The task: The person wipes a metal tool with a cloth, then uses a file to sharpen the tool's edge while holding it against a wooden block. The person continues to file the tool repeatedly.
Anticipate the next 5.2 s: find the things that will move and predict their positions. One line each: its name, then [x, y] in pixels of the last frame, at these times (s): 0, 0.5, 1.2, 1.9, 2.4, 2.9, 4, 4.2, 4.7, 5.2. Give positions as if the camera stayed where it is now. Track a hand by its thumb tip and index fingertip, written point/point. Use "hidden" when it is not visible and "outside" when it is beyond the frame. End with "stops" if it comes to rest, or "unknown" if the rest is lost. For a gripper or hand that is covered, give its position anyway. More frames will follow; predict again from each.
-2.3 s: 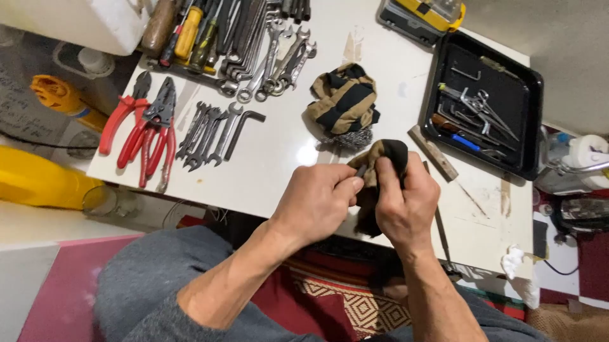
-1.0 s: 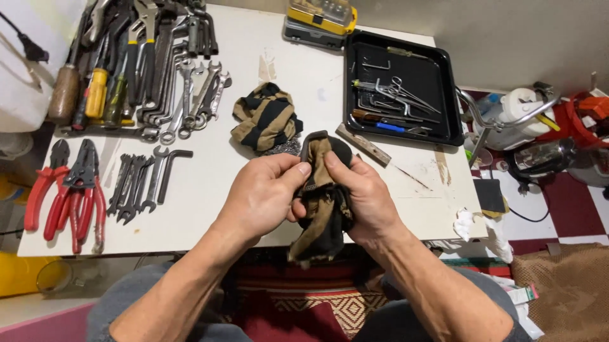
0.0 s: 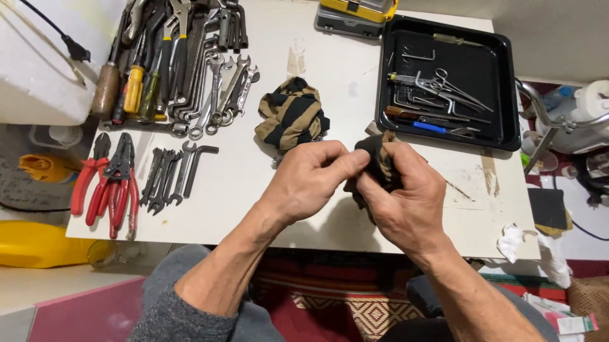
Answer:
dark metal hex key: hidden [325, 141] [314, 137] [303, 132] [321, 133] [325, 137] [341, 137] [342, 142] [343, 143] [353, 143]
black and tan striped cloth: [374, 169] [396, 182] [353, 175] [288, 214] [336, 182] [356, 174] [337, 186] [334, 184] [351, 195] [461, 161]
steel wool scrubber: [279, 160] [279, 160] [279, 160] [279, 160] [279, 160] [279, 160] hidden hidden [334, 171] [393, 164]
thin rusty metal file: [412, 202] [412, 202] [412, 202] [412, 202] [412, 202] [412, 202] [407, 169] [410, 165] stops
left hand: [363, 152]/[351, 180] [299, 113]/[301, 147] [327, 145]/[323, 176] [280, 115]/[286, 147] [304, 110]/[307, 145] [308, 114]/[312, 147] [329, 114]/[330, 151] [330, 116]/[330, 150] [334, 120]/[331, 154] [346, 121]/[343, 157]
right hand: [358, 159]/[365, 163] [367, 169]/[370, 161] [341, 176]/[346, 185] [252, 232]/[255, 215] [341, 199]/[321, 179] [363, 170]/[360, 151] [424, 178]/[428, 176] [341, 186]/[358, 159] [353, 218]/[348, 211] [450, 173]/[457, 168]

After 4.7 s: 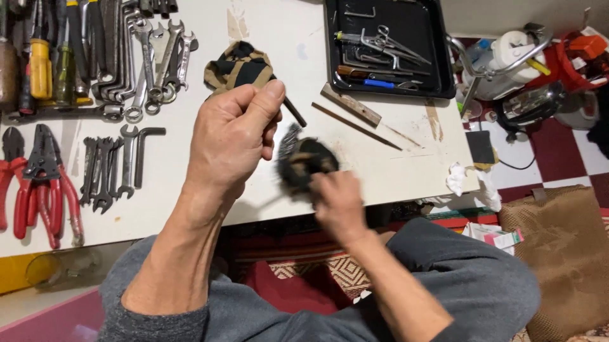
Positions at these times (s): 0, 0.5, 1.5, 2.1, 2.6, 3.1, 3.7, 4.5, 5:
dark metal hex key: [290, 108] [301, 107] [299, 109] [301, 109] [301, 110] [357, 143] [346, 137] [325, 121] [329, 117]
black and tan striped cloth: [308, 165] [412, 114] [368, 125] [399, 123] [339, 145] [348, 176] [348, 176] [332, 155] [345, 164]
steel wool scrubber: [288, 143] [346, 126] hidden hidden [381, 138] [365, 138] [481, 125] [466, 123] [466, 123]
left hand: [276, 82]/[279, 122] [289, 81]/[292, 124] [288, 86]/[291, 127] [291, 85]/[294, 127] [291, 88]/[293, 127] [355, 130]/[349, 151] [342, 131]/[339, 151] [316, 100]/[316, 131] [318, 95]/[319, 127]
right hand: [316, 189]/[309, 182] [403, 131]/[409, 125] [368, 133]/[377, 127] [396, 134]/[407, 139] [332, 164]/[325, 144] [359, 151]/[377, 146] [467, 132]/[483, 138] [332, 177]/[329, 160] [343, 176]/[341, 160]

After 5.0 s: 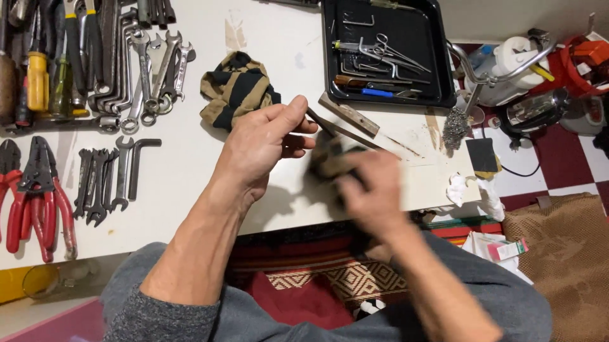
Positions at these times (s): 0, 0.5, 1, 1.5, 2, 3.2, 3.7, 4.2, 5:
dark metal hex key: [316, 119] [318, 118] [324, 120] [338, 124] hidden hidden hidden [336, 113] hidden
black and tan striped cloth: [335, 166] [402, 133] [382, 157] [386, 138] [359, 155] [357, 152] [345, 127] [381, 134] [354, 140]
left hand: [303, 96]/[306, 129] [307, 95]/[311, 127] [312, 95]/[315, 128] [324, 106]/[325, 137] [345, 119]/[333, 157] [339, 111]/[339, 144] [317, 100]/[326, 140] [318, 101]/[324, 134] [333, 118]/[330, 134]
right hand: [335, 178]/[332, 162] [414, 145]/[414, 133] [395, 155]/[396, 142] [412, 136]/[406, 123] [357, 126]/[342, 114] [361, 143]/[355, 132] [351, 144]/[348, 107] [389, 131]/[371, 104] [348, 137]/[355, 123]

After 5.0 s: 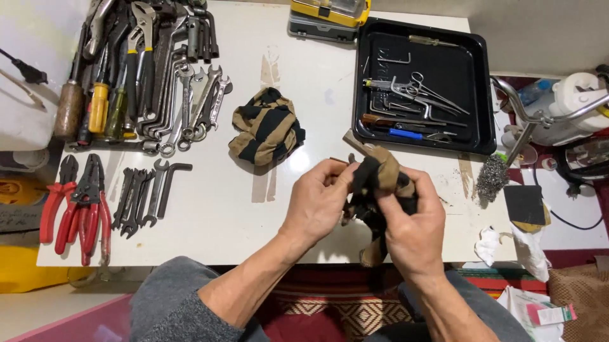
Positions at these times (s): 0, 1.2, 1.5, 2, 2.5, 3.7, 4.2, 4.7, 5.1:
dark metal hex key: hidden [376, 183] [366, 176] [371, 182] hidden [386, 184] [385, 170] [389, 172] [393, 174]
black and tan striped cloth: [379, 195] [396, 201] [402, 185] [392, 178] [377, 172] [430, 182] [435, 165] [400, 184] [447, 172]
left hand: [360, 167]/[357, 179] [363, 194]/[366, 190] [357, 191]/[365, 200] [370, 195]/[372, 206] [376, 198]/[375, 222] [375, 189]/[382, 207] [366, 181]/[385, 199] [373, 189]/[385, 212] [377, 191]/[389, 210]
right hand: [374, 186]/[382, 174] [409, 174]/[397, 175] [408, 184]/[404, 146] [403, 153]/[394, 150] [390, 166]/[385, 149] [451, 159]/[440, 143] [462, 146]/[437, 147] [415, 169]/[403, 139] [470, 156]/[442, 129]

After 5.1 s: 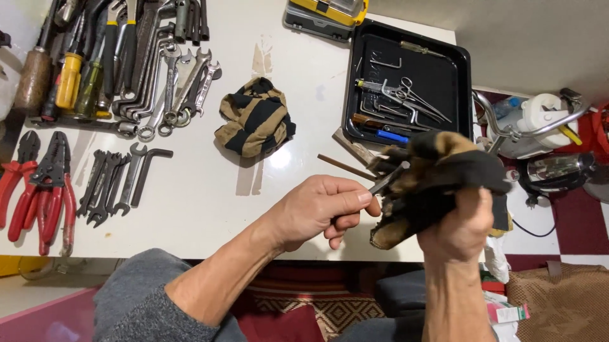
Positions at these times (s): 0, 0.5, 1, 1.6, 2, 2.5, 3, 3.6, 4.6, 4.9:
dark metal hex key: [385, 181] [384, 184] hidden hidden hidden hidden [374, 168] hidden [349, 178] [326, 176]
black and tan striped cloth: [438, 182] [437, 179] [375, 177] [371, 189] [376, 193] [381, 194] [409, 196] [370, 193] [362, 210] [375, 209]
left hand: [368, 196]/[378, 216] [373, 200]/[375, 215] [361, 193]/[354, 217] [354, 193]/[365, 203] [364, 195]/[361, 213] [365, 201]/[370, 217] [357, 181]/[371, 199] [360, 186]/[370, 205] [344, 179]/[344, 177] [300, 156]/[307, 162]
right hand: [464, 169]/[435, 140] [466, 157]/[456, 142] [385, 171]/[379, 159] [369, 168]/[380, 158] [374, 174]/[382, 158] [380, 181]/[387, 160] [431, 171]/[415, 156] [372, 192]/[375, 171] [363, 201]/[363, 186] [406, 168]/[378, 183]

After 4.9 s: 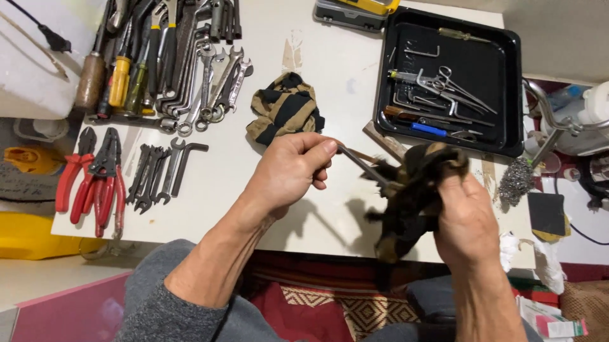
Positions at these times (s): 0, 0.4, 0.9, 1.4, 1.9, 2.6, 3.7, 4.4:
dark metal hex key: [360, 163] [351, 132] [361, 136] [375, 138] [378, 144] [376, 149] hidden [368, 168]
black and tan striped cloth: [411, 198] [421, 169] [357, 192] [483, 158] [402, 160] [396, 176] [365, 204] [370, 210]
left hand: [333, 143]/[340, 149] [316, 126]/[328, 134] [327, 127]/[336, 137] [344, 127]/[349, 141] [356, 135]/[362, 141] [354, 139]/[359, 145] [351, 165]/[355, 169] [356, 162]/[362, 162]
right hand: [446, 155]/[415, 171] [472, 151]/[433, 142] [363, 212]/[353, 190] [523, 144]/[508, 147] [452, 151]/[422, 133] [438, 178]/[414, 181] [384, 196]/[377, 178] [380, 189]/[378, 183]

